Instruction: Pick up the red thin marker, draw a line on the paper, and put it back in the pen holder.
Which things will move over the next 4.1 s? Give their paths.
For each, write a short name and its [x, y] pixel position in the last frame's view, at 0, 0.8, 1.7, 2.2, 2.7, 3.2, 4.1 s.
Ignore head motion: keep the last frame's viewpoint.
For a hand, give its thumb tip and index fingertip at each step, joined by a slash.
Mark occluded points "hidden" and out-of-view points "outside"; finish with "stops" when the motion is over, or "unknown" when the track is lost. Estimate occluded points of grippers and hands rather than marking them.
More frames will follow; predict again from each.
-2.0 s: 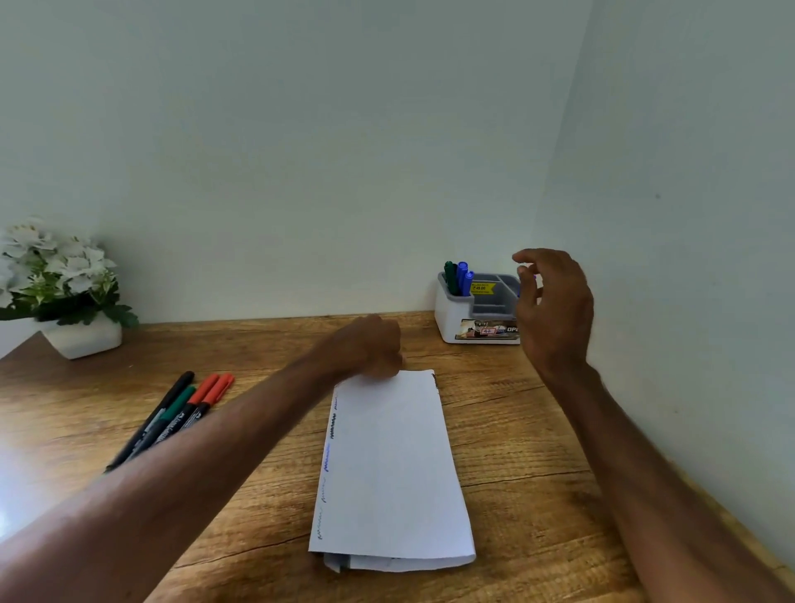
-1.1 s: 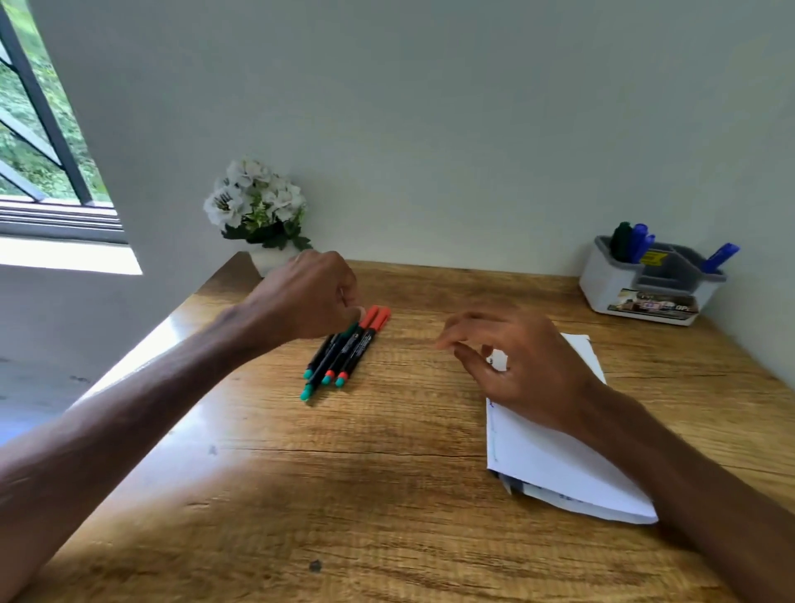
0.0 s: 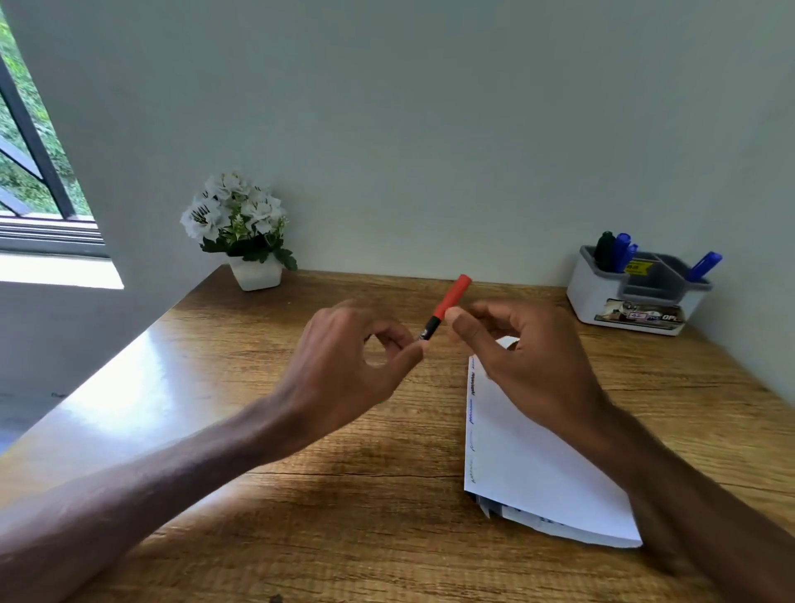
red thin marker: [425, 334] hidden [543, 329] [531, 323] [526, 325] stops
red marker cap: [452, 296] hidden [440, 360] [440, 375] stops
left hand: [431, 347]/[417, 351] [421, 367]/[441, 307] [483, 390]/[470, 332] [483, 400]/[479, 352] stops
right hand: [453, 313]/[445, 318] [436, 346]/[423, 342] [502, 315]/[484, 319] [488, 339]/[485, 340] [485, 342]/[483, 348] [484, 340]/[482, 345] [486, 335]/[483, 336]

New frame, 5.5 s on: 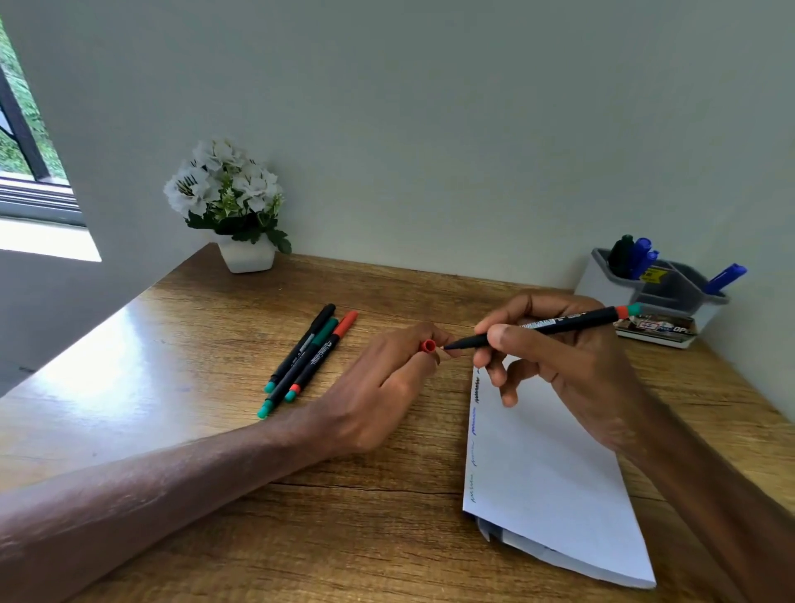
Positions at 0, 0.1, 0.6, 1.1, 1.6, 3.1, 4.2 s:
red thin marker: [543, 327] [544, 327] [550, 325] [524, 340] [519, 335] outside [759, 274]
red marker cap: [427, 347] [430, 348] [443, 349] [456, 361] [457, 356] outside [794, 251]
left hand: [434, 346]/[446, 370] [438, 349]/[455, 366] [455, 358]/[462, 313] [462, 364]/[465, 385] [466, 366]/[475, 377] [589, 343]/[568, 349] [611, 353]/[576, 355]
right hand: [496, 332]/[479, 332] [498, 331]/[481, 329] [501, 330]/[490, 327] [478, 353]/[471, 347] [489, 349]/[481, 336] [788, 239]/outside [751, 270]/[791, 235]

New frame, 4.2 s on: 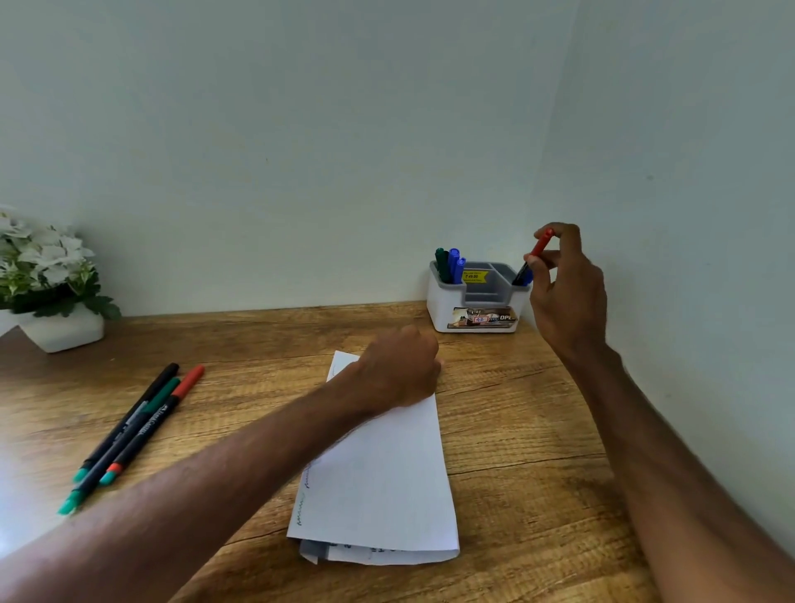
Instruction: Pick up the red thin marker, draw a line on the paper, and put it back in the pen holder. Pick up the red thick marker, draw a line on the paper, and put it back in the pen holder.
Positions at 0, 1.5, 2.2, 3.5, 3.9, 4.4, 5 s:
red thin marker: [528, 265] [512, 283] stops
red thick marker: [154, 424] hidden [175, 410] [276, 365] [293, 373] [382, 289] [386, 377]
red marker cap: [542, 244] [520, 280] stops
red marker cap: [189, 382] hidden [213, 382] [264, 362] [267, 384] [269, 377] [283, 397]
left hand: [445, 350]/[422, 358] [202, 362]/[206, 357] [195, 410]/[172, 410] [248, 390]/[246, 333] [249, 406]/[262, 368] [293, 407]/[274, 412] [304, 493]/[298, 416]
right hand: [527, 262]/[544, 232] [307, 388]/[285, 399] [303, 395]/[283, 407] [273, 371]/[250, 344] [284, 354]/[289, 364] [361, 310]/[350, 304] [337, 393]/[322, 371]

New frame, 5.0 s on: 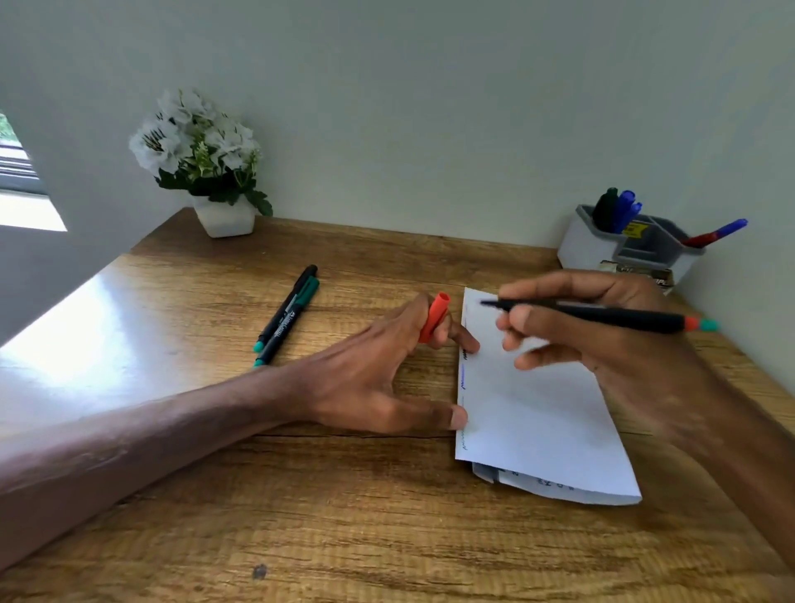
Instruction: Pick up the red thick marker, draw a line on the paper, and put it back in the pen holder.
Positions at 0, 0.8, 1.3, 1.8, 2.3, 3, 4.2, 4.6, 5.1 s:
red thick marker: [596, 315] [562, 399] [549, 405] [552, 400] [553, 397] [586, 355] [550, 360] [552, 360] [649, 297]
red marker cap: [435, 317] [432, 324] [429, 326] [429, 325] [430, 328] [426, 316] [468, 361] [471, 363] [567, 280]
left hand: [463, 411]/[453, 338] [462, 419]/[444, 348] [461, 415]/[443, 344] [461, 414]/[443, 347] [460, 412]/[445, 347] [458, 364]/[441, 338] [462, 359]/[467, 346] [466, 364]/[471, 355] [504, 275]/[510, 258]
right hand: [528, 321]/[505, 297] [487, 432]/[488, 440] [481, 438]/[476, 447] [477, 431]/[477, 441] [480, 423]/[478, 434] [537, 341]/[507, 325] [501, 364]/[502, 356] [495, 370]/[496, 352] [626, 303]/[608, 270]

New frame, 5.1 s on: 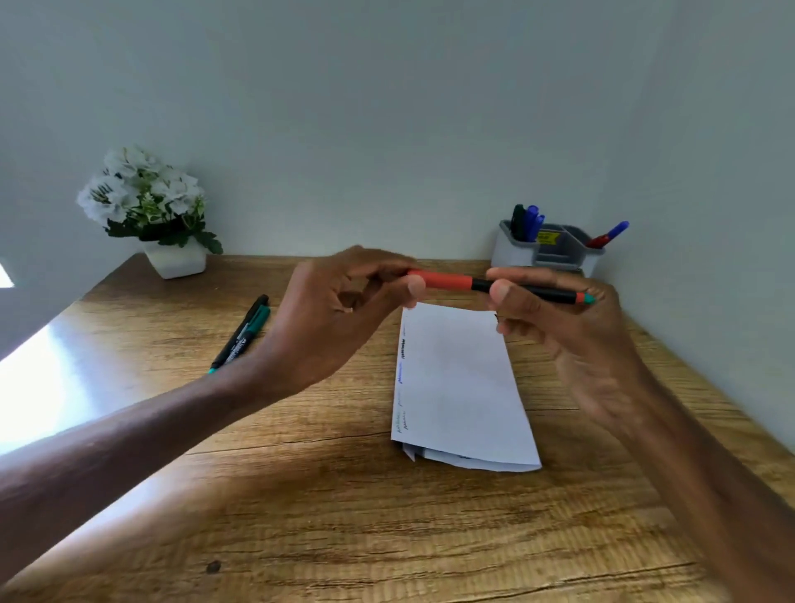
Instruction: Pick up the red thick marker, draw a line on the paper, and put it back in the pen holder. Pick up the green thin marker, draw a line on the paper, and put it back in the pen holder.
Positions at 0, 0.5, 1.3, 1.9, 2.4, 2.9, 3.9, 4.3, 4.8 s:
red thick marker: [499, 287] [541, 275] [600, 218] [593, 230] [587, 240] stops
green thin marker: [245, 339] [245, 339] [245, 339] [245, 339] [252, 336] [258, 333] [332, 283] [362, 293] [382, 329]
red marker cap: [440, 281] [545, 238] [617, 200] [607, 218] [599, 232] stops
green marker cap: [258, 318] [258, 318] [258, 318] [258, 318] [269, 320] [279, 322] [306, 278] [323, 300] [350, 332]
left hand: [414, 284]/[421, 270] [509, 247]/[508, 249] [477, 345]/[481, 328] [467, 331]/[474, 314] [296, 319]/[289, 301] [284, 325]/[259, 316] [330, 290]/[323, 271] [337, 308]/[339, 280] [355, 337]/[356, 312]
right hand: [506, 296]/[496, 271] [526, 292]/[530, 266] [613, 210]/[612, 187] [548, 227]/[526, 216] [363, 338]/[339, 336] [380, 325]/[362, 329] [359, 311]/[355, 290] [384, 297]/[379, 284] [376, 335]/[365, 327]

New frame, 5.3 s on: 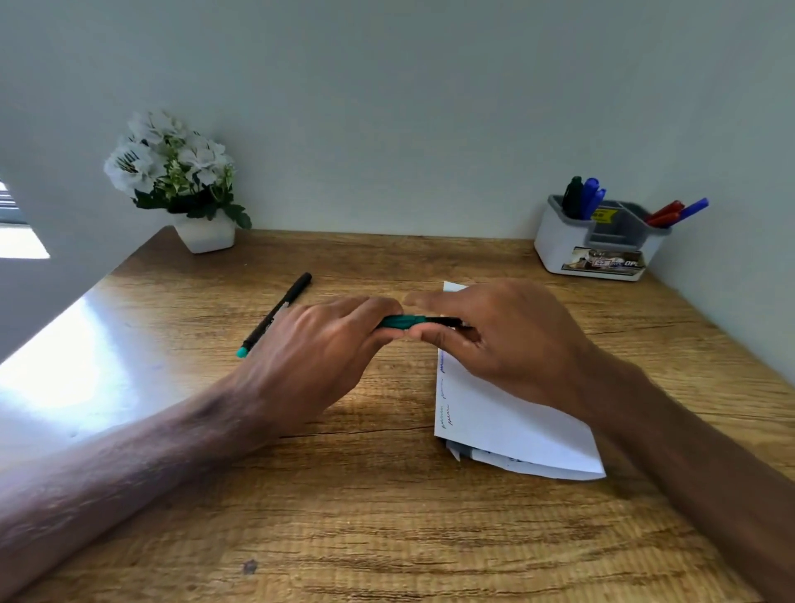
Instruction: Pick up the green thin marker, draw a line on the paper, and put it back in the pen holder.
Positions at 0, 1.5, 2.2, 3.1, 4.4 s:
green thin marker: [448, 322] [531, 347] [528, 359] [528, 352] [534, 316]
left hand: [400, 330]/[395, 306] [448, 436]/[409, 350] [451, 438]/[412, 352] [452, 435]/[410, 354] [409, 337]/[408, 338]
right hand: [412, 319]/[402, 301] [468, 384]/[465, 385] [469, 393]/[469, 401] [471, 379]/[471, 389] [488, 318]/[471, 309]

